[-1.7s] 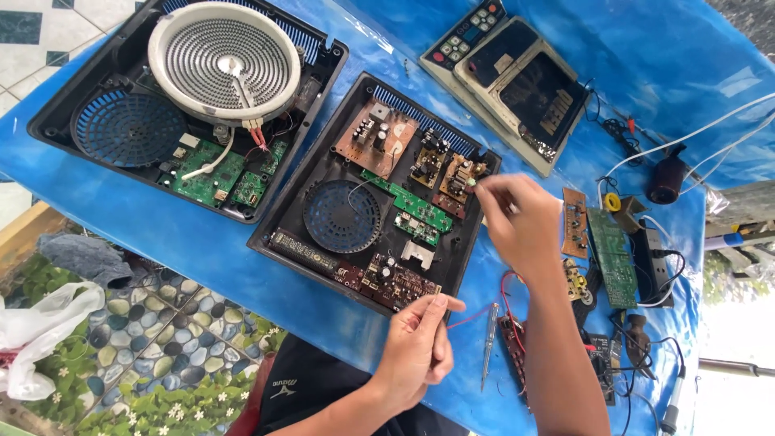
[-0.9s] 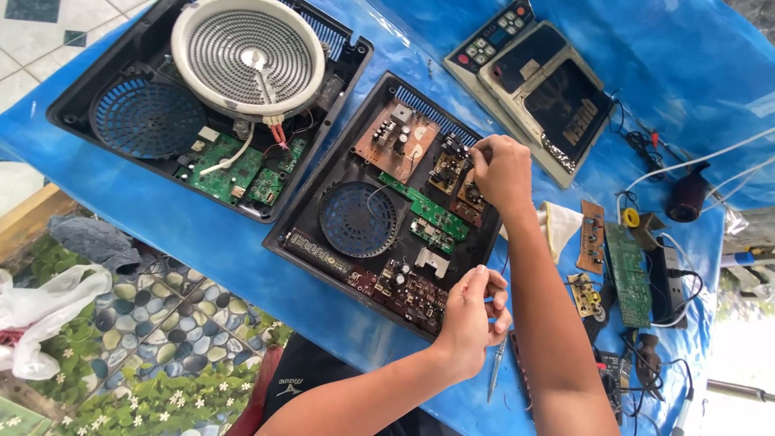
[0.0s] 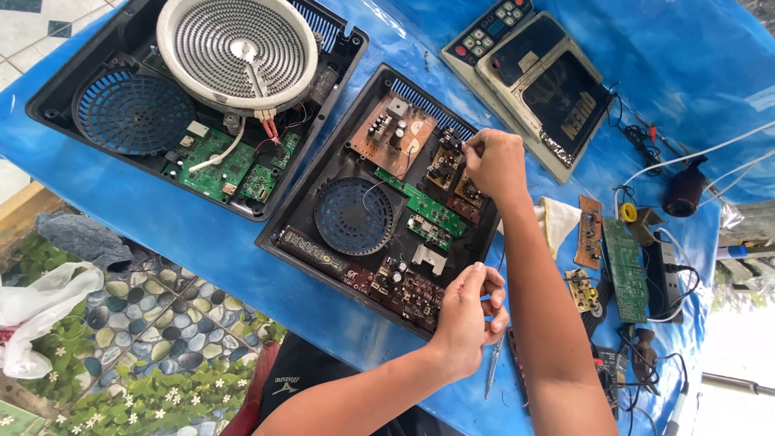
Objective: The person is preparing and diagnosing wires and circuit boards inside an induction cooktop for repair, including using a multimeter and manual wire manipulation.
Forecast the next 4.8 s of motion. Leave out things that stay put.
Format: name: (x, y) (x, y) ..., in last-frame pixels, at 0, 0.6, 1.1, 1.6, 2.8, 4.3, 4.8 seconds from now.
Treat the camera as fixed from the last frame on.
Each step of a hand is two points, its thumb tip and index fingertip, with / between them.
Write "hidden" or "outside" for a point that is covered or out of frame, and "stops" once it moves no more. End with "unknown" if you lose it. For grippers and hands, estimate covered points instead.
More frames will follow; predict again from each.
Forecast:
thin red and black wire: (501, 256) (502, 258) (504, 260) (503, 256) (500, 254) (504, 242) (500, 209)
left hand: (483, 267)/(497, 286) (485, 269)/(499, 287) (486, 274)/(500, 294) (486, 271)/(499, 290) (486, 270)/(499, 289) (468, 249)/(488, 262) (483, 246)/(499, 262)
right hand: (465, 146)/(465, 153) (470, 149)/(463, 151) (470, 153)/(462, 150) (470, 147)/(468, 157) (468, 152)/(469, 157) (458, 157)/(466, 138) (469, 266)/(459, 245)

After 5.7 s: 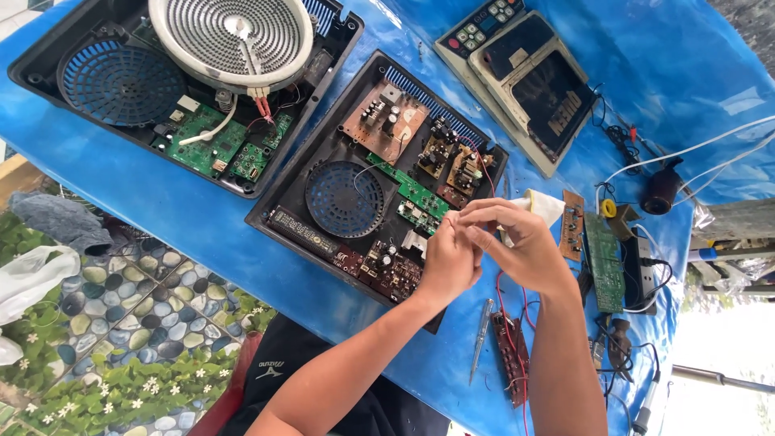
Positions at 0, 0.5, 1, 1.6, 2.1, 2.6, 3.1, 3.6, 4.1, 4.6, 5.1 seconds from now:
thin red and black wire: (493, 188) (493, 184) (489, 171) (469, 155) (474, 163) (478, 163) (469, 163) (458, 164) (453, 157) (458, 162) (465, 166)
left hand: (462, 218)/(474, 236) (442, 196)/(465, 212) (435, 347)/(418, 374) (234, 281)/(266, 288) (262, 279)/(256, 257) (242, 269)/(243, 254) (274, 253)/(256, 211) stops
right hand: (465, 230)/(458, 219) (448, 236)/(443, 222) (459, 201)/(450, 197) (455, 186)/(442, 185) (444, 198)/(433, 209) (451, 199)/(438, 204) (439, 188)/(434, 195) (429, 199)/(424, 199) (426, 197)/(429, 194) (440, 197)/(445, 198) (451, 205)/(453, 205)

